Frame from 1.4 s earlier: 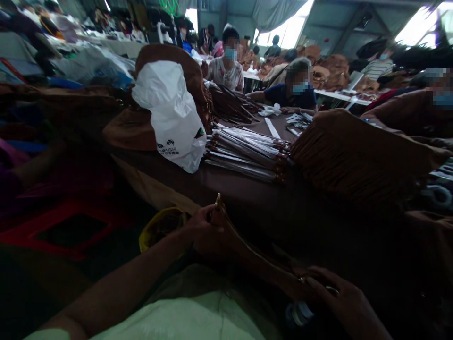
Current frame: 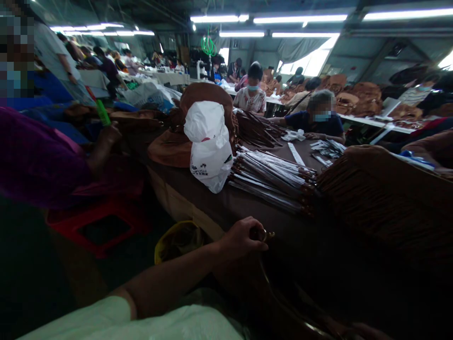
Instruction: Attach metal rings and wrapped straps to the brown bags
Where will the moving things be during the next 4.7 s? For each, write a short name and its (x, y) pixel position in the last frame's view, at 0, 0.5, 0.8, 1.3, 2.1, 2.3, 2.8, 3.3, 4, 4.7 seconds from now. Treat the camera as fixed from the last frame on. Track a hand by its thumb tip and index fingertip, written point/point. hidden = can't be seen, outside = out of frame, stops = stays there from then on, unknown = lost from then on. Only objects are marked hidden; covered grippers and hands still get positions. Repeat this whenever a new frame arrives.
brown suede bag: (258, 293) (259, 285) (256, 283) (257, 292) (261, 298) (260, 299) (259, 302) (259, 300) (257, 302) (253, 286)
gold metal ring: (268, 234) (265, 236) (264, 244) (266, 251) (271, 259) (272, 260) (272, 262) (271, 259) (269, 258) (263, 253)
left hand: (269, 250)/(264, 234) (267, 249)/(264, 237) (267, 264)/(264, 241) (266, 266)/(266, 248) (268, 276)/(267, 255) (270, 278)/(269, 254) (268, 281)/(268, 258) (268, 279)/(267, 258) (267, 280)/(266, 261) (267, 269)/(265, 254)

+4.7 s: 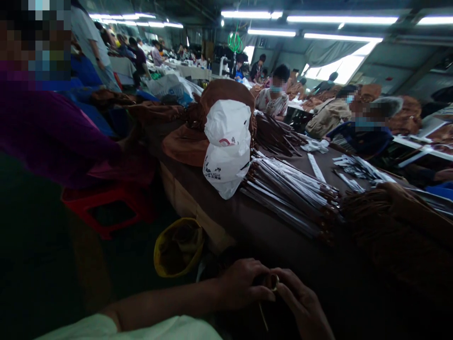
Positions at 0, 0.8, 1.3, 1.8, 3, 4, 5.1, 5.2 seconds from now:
brown suede bag: (258, 319) (234, 266) (221, 261) (219, 261) (251, 322) (253, 327) (255, 338) outside
white-wrapped strap: hidden hidden hidden (271, 199) (276, 271) (273, 284) (276, 302) (278, 304)
gold metal ring: (273, 281) (267, 281) (267, 279) (267, 278) (266, 270) (267, 271) (270, 290) (269, 291)
left hand: (277, 303)/(275, 281) (265, 290)/(260, 288) (262, 291)/(259, 286) (264, 292)/(264, 286) (264, 278)/(265, 277) (267, 282)/(266, 276) (273, 313)/(273, 286) (273, 313)/(272, 287)
right hand: (277, 284)/(269, 272) (263, 197)/(263, 198) (258, 182)/(258, 187) (262, 199)/(261, 202) (278, 274)/(285, 289) (272, 285)/(273, 297) (274, 295)/(281, 321) (273, 293)/(280, 315)

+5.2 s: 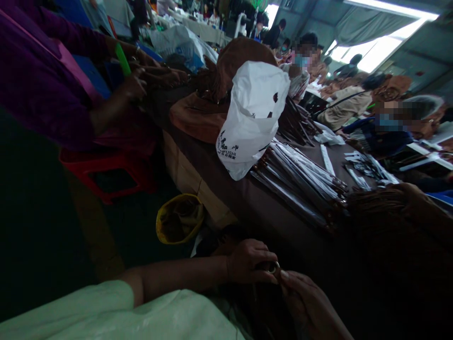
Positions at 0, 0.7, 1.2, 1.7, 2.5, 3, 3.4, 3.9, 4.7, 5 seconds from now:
brown suede bag: (256, 307) (250, 305) (253, 316) (256, 313) (260, 321) (263, 333) (258, 316) outside outside outside
white-wrapped strap: (283, 281) (278, 283) (282, 283) (285, 283) (279, 287) (278, 283) (277, 281) (282, 297) (327, 295) (311, 267)
gold metal ring: (274, 269) (275, 272) (279, 278) (285, 271) (273, 289) (274, 311) hidden hidden hidden hidden
left hand: (278, 288)/(276, 266) (279, 295)/(277, 283) (278, 294)/(273, 279) (286, 261)/(281, 274) (277, 282)/(266, 278) (281, 301)/(267, 293) (281, 277)/(271, 273) (276, 302)/(269, 287) (324, 287)/(321, 290) outside/(395, 330)
right hand: (281, 272)/(283, 290) (276, 278)/(283, 302) (281, 283)/(291, 307) (286, 283)/(282, 299) (283, 287)/(281, 301) (285, 292)/(292, 313) (286, 267)/(281, 267) (277, 303)/(284, 264) outside outside

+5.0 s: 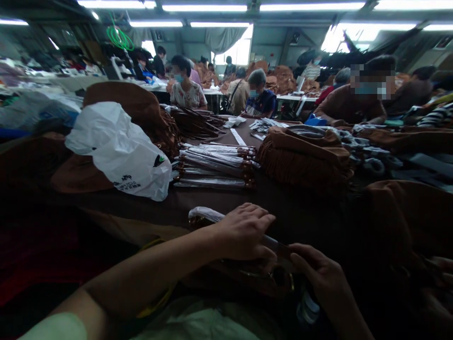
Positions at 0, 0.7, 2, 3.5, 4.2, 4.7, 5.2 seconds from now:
brown suede bag: (244, 279) (238, 272) (234, 268) (239, 276) (237, 278) (231, 275) (229, 280)
white-wrapped strap: (226, 224) (209, 225) (202, 221) (205, 226) (205, 226) (204, 225) (207, 230)
gold metal ring: (283, 279) (271, 258) (257, 243) (260, 249) (258, 256) (252, 257) (253, 257)
left hand: (274, 260)/(274, 222) (284, 250)/(268, 250) (261, 242)/(256, 242) (263, 246)/(259, 246) (263, 251)/(259, 257) (252, 256)/(252, 256) (264, 256)/(257, 260)
right hand: (289, 254)/(286, 249) (276, 264)/(275, 250) (257, 249)/(259, 238) (259, 252)/(262, 238) (257, 260)/(255, 248) (256, 266)/(255, 253) (257, 255)/(256, 252)

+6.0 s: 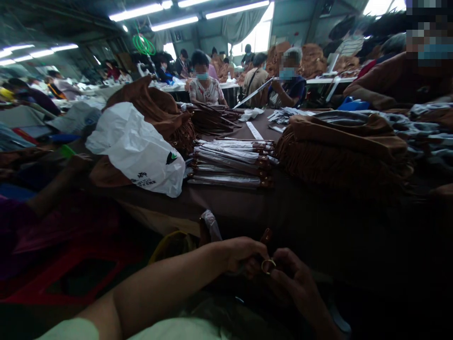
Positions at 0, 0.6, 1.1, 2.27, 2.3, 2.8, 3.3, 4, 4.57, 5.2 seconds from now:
brown suede bag: (241, 288) (244, 286) (244, 294) (243, 287) (244, 287) (228, 261) (242, 280) (227, 278) (223, 279) (222, 292)
white-wrapped strap: (216, 231) (214, 231) (216, 235) (218, 233) (218, 233) (229, 234) (209, 209) (195, 208) (195, 206) (196, 217)
gold metal ring: (268, 266) (269, 256) (270, 257) (276, 263) (278, 263) hidden hidden (261, 257) (255, 264) (254, 275)
right hand: (274, 268)/(274, 261) (268, 271)/(270, 253) (267, 264)/(269, 251) (274, 269)/(273, 262) (276, 270)/(274, 263) (271, 271)/(268, 254) unknown

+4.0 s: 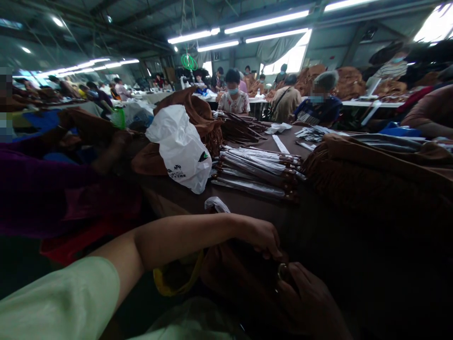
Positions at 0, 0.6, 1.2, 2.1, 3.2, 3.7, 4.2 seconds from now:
brown suede bag: (244, 283) (240, 284) (238, 297) (241, 319) (242, 300) (240, 330) (238, 304)
white-wrapped strap: (221, 206) (221, 204) (220, 215) (226, 234) (225, 224) (214, 259) (224, 226)
gold metal ring: (283, 272) (275, 278) (273, 290) hidden (284, 290) (291, 282) (285, 293)
left hand: (281, 261)/(276, 258) (271, 265)/(265, 260) (266, 276)/(258, 274) (280, 289)/(274, 290) (273, 293)/(272, 288) (283, 298)/(279, 295) (277, 301)/(273, 294)
right hand: (285, 282)/(284, 270) (276, 288)/(274, 277) (273, 297)/(273, 289) (278, 275)/(274, 282) (280, 279)/(284, 295) (284, 276)/(289, 290) (280, 282)/(284, 296)

